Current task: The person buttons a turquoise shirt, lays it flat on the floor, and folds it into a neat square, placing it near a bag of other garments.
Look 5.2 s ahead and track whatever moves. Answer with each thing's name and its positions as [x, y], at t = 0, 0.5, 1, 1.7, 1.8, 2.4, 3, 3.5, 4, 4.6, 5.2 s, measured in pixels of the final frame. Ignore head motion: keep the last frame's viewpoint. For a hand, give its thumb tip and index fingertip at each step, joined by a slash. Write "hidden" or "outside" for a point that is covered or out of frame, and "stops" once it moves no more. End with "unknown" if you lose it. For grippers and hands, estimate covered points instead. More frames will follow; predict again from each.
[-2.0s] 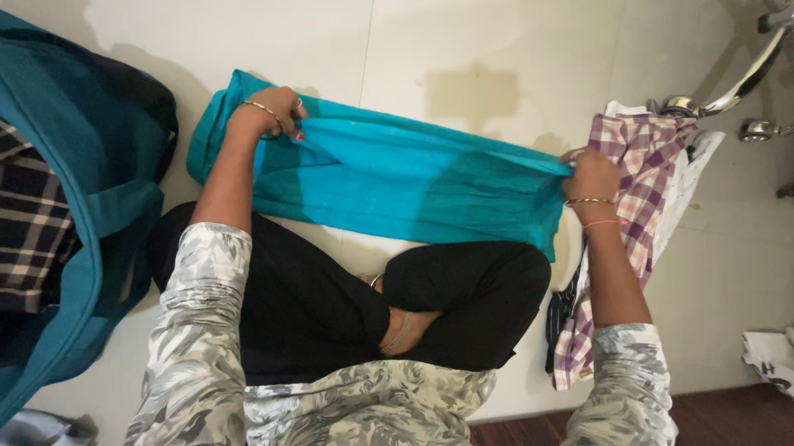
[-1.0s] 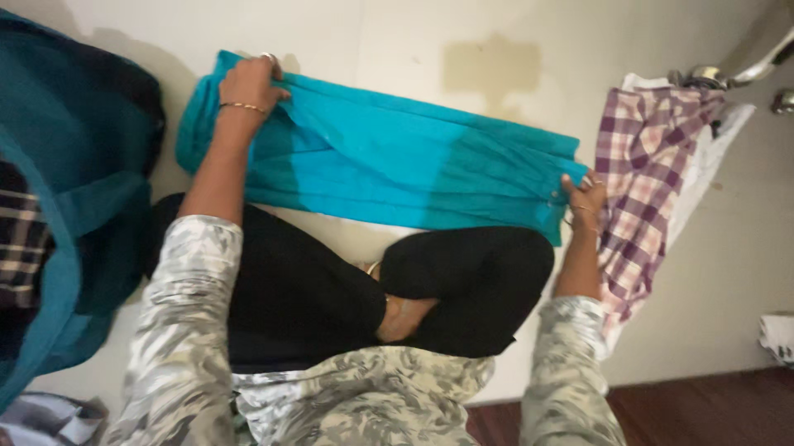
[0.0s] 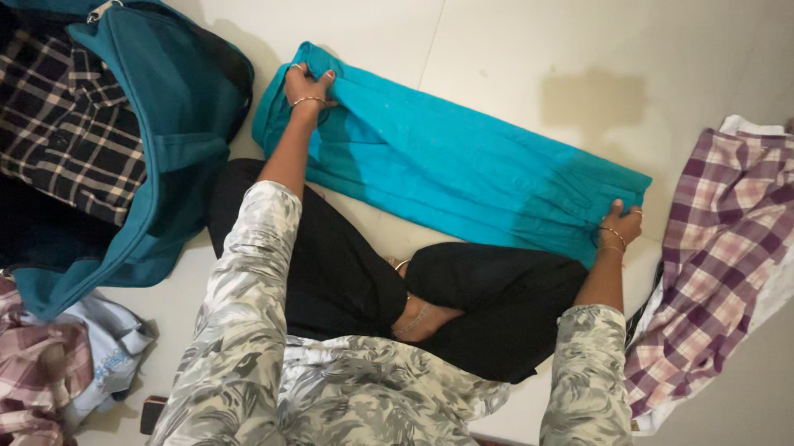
turquoise button-up shirt: [444, 164] [444, 152] [446, 152] [446, 159] [446, 159] [437, 151] [432, 149] [435, 149] [428, 149] [442, 166] [438, 150]
left hand: [332, 74]/[318, 74] [377, 99]/[365, 107] [419, 101]/[415, 106] [367, 105]/[359, 117] [352, 92]/[343, 103] [339, 76]/[312, 80] [360, 87]/[348, 97] [395, 109]/[380, 106] [373, 115]/[356, 114] [295, 38]/[286, 65] [303, 25]/[290, 29]
right hand: [618, 191]/[635, 197] [609, 193]/[631, 198] [598, 210]/[627, 211] [601, 213]/[620, 208] [601, 214]/[619, 206] [612, 202]/[619, 211] [610, 185]/[617, 186] [634, 180]/[630, 188] [614, 192]/[618, 199] [635, 171]/[642, 187] [637, 174]/[638, 183]

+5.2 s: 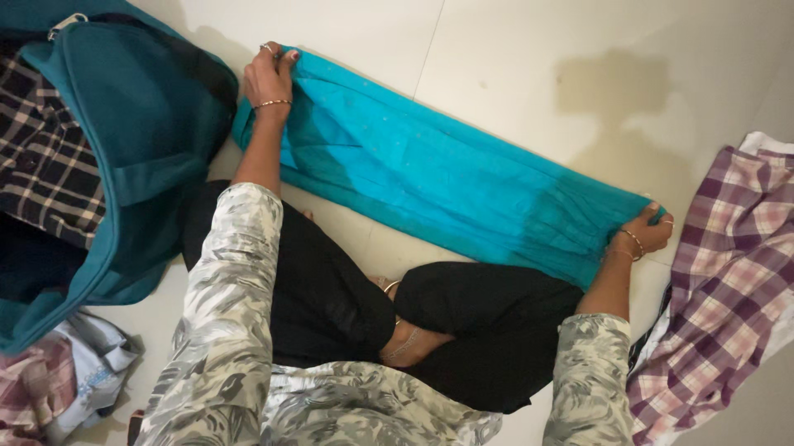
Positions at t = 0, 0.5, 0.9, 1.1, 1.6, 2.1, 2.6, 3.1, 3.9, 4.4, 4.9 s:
turquoise button-up shirt: [439, 176] [439, 175] [451, 169] [453, 165] [451, 164] [453, 168] [450, 158] [429, 148] [427, 152] [444, 159] [464, 166]
left hand: [295, 52]/[281, 56] [334, 89]/[320, 63] [433, 178]/[433, 136] [434, 174]/[434, 131] [381, 121]/[366, 77] [360, 102]/[328, 61] [408, 117]/[395, 74] [465, 179]/[473, 142] [468, 182]/[473, 145] [509, 207]/[524, 176] [551, 213]/[555, 181]
right hand: [657, 199]/[658, 208] [656, 198]/[677, 207] [542, 182]/[589, 165] [541, 175]/[587, 157] [549, 177]/[596, 162] [548, 180]/[594, 165] [528, 167]/[566, 141] [558, 228]/[582, 191] [620, 230]/[629, 222] [643, 238]/[679, 218] [654, 226]/[707, 203]

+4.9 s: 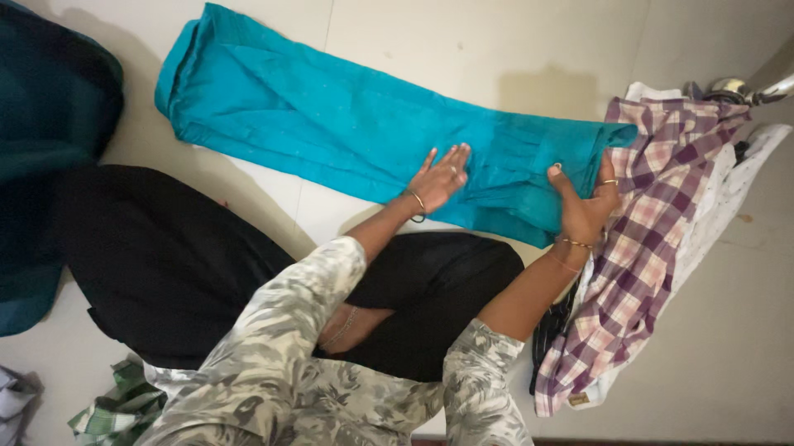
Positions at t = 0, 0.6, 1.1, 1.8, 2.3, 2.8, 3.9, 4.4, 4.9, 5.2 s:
turquoise button-up shirt: [378, 136] [330, 122] [324, 118] [324, 113] [326, 112] [319, 118] [319, 119] [321, 121] [331, 126] [327, 126]
left hand: [467, 175]/[468, 146] [381, 108]/[436, 111] [355, 115]/[396, 114] [378, 121]/[383, 128] [360, 128]/[357, 126] [364, 169]/[354, 138] [361, 149]/[349, 133] [386, 158]/[386, 128] [404, 145]/[392, 98] [399, 141]/[382, 94]
right hand: [550, 171]/[590, 144] [500, 137]/[511, 115] [452, 128]/[477, 104] [438, 127]/[465, 107] [439, 124]/[462, 106] [426, 162]/[426, 147] [439, 135]/[455, 118] [420, 133]/[449, 112] [428, 138]/[453, 117] [458, 149]/[479, 132]

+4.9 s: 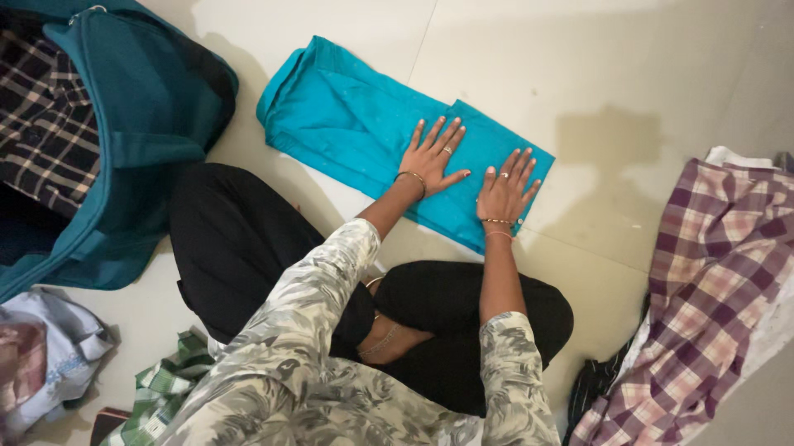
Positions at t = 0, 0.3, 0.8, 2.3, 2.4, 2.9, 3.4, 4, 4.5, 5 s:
turquoise button-up shirt: [399, 146] [395, 145] [409, 154] [379, 154] [375, 153] [380, 156] [403, 164] stops
left hand: [467, 173]/[462, 127] [463, 169]/[454, 123] [471, 173]/[457, 126] [350, 137]/[334, 126] [344, 134]/[327, 122] [343, 127]/[329, 125] [357, 134]/[342, 133] [378, 145]/[361, 114] [405, 174]/[396, 131] [406, 175]/[396, 131]
right hand: [491, 169]/[518, 152] [518, 183]/[542, 169] [522, 208]/[530, 201] [425, 176]/[446, 147] [439, 173]/[458, 148] [447, 175]/[448, 161] [458, 179]/[474, 158] [460, 182]/[487, 162] [444, 174]/[473, 148] unknown

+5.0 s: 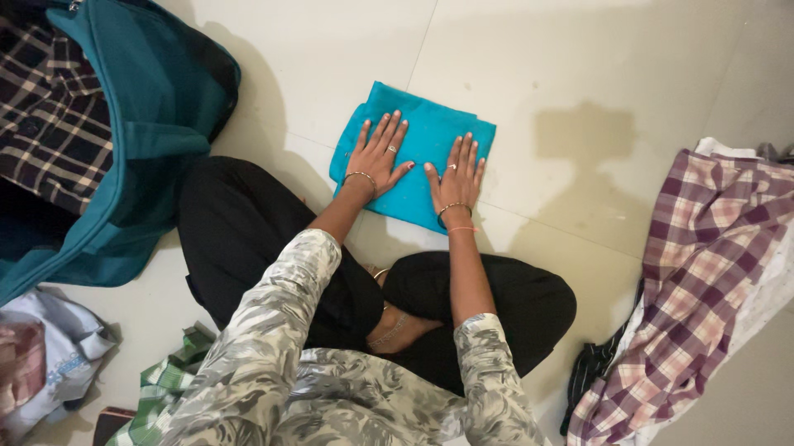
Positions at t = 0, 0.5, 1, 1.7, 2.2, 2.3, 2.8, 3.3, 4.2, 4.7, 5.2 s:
turquoise button-up shirt: [414, 157] [419, 153] [406, 163] [413, 179] [514, 126] [499, 144] [435, 159] [438, 159] [423, 159] stops
left hand: [414, 164]/[405, 120] [405, 159]/[400, 122] [365, 160]/[338, 150] [379, 165]/[373, 156] [383, 158]/[365, 150] [387, 157]/[372, 151] [374, 151]/[361, 135] [395, 178]/[380, 169] [375, 112]/[371, 117] [364, 115]/[365, 112] [376, 186]/[359, 174]

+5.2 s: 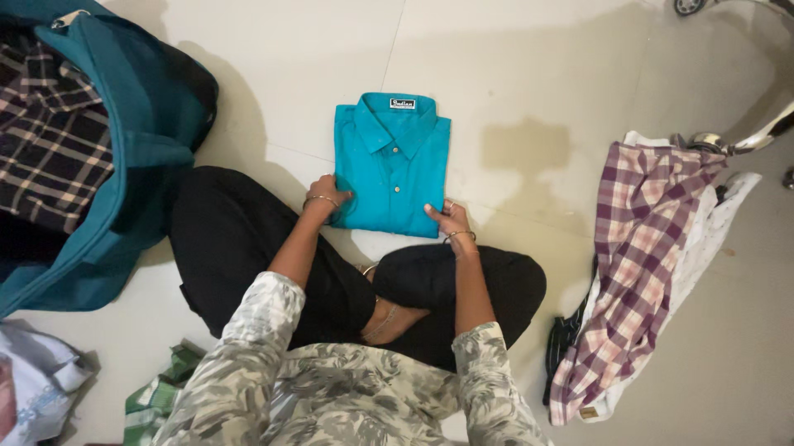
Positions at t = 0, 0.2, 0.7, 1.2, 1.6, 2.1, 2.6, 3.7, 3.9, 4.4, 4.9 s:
turquoise button-up shirt: [391, 167] [398, 170] [409, 173] [403, 174] [404, 173] [405, 169] [406, 167] [402, 175] [405, 169] [405, 170] [399, 172]
left hand: [352, 192]/[334, 182] [352, 184]/[339, 177] [408, 161]/[407, 143] [409, 162]/[411, 146] [406, 156]/[411, 143] [367, 177]/[351, 156] [346, 180]/[342, 178] [342, 191]/[340, 190] [340, 191]/[342, 190] [341, 196]/[339, 193] [391, 180]/[390, 154]
right hand: [426, 206]/[427, 203] [423, 212]/[428, 211] [415, 225]/[444, 213] [405, 233]/[447, 212] [405, 233]/[450, 214] [434, 211]/[442, 216] [449, 210]/[451, 209] [399, 158]/[394, 144] [363, 125]/[358, 110] [370, 99]/[368, 100] [403, 192]/[402, 170]

